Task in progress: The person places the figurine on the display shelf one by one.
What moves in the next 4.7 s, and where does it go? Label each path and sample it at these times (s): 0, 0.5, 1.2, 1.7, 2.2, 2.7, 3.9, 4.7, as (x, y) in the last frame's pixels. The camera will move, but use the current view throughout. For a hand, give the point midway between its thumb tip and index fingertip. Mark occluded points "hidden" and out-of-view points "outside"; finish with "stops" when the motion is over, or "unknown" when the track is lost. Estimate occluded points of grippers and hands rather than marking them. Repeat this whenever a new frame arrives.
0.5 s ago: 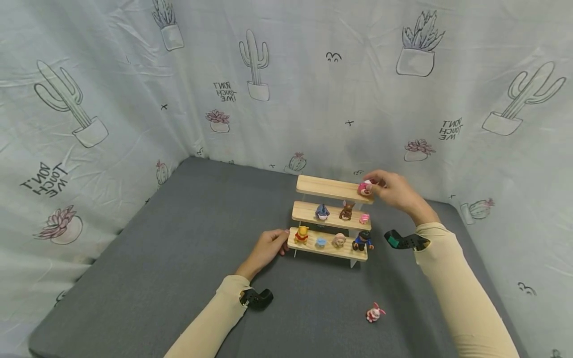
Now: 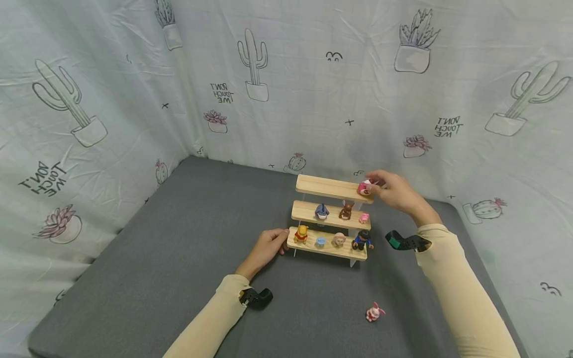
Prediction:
right hand: (365, 181) (375, 170) (371, 182) (374, 199) (376, 216) (379, 232) (381, 260) (381, 274)

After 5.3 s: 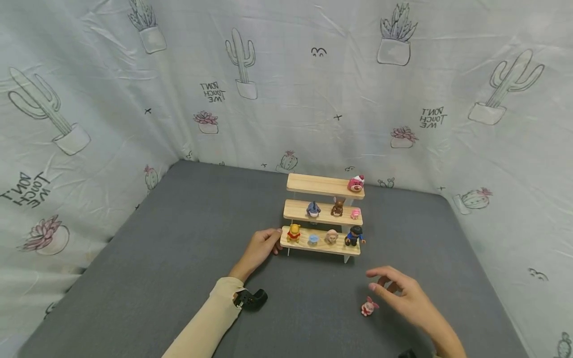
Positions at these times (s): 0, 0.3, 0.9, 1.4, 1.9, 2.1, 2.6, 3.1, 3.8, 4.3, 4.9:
pink Piglet figurine: (369, 307) (369, 307) (369, 307) (371, 305) (367, 301) (366, 297) (365, 295) (367, 295) (368, 288) (367, 283) (367, 272)
right hand: (367, 283) (362, 287) (356, 301) (357, 308) (356, 305) (357, 302) (358, 297) (362, 299) (363, 288) (364, 283) (364, 270)

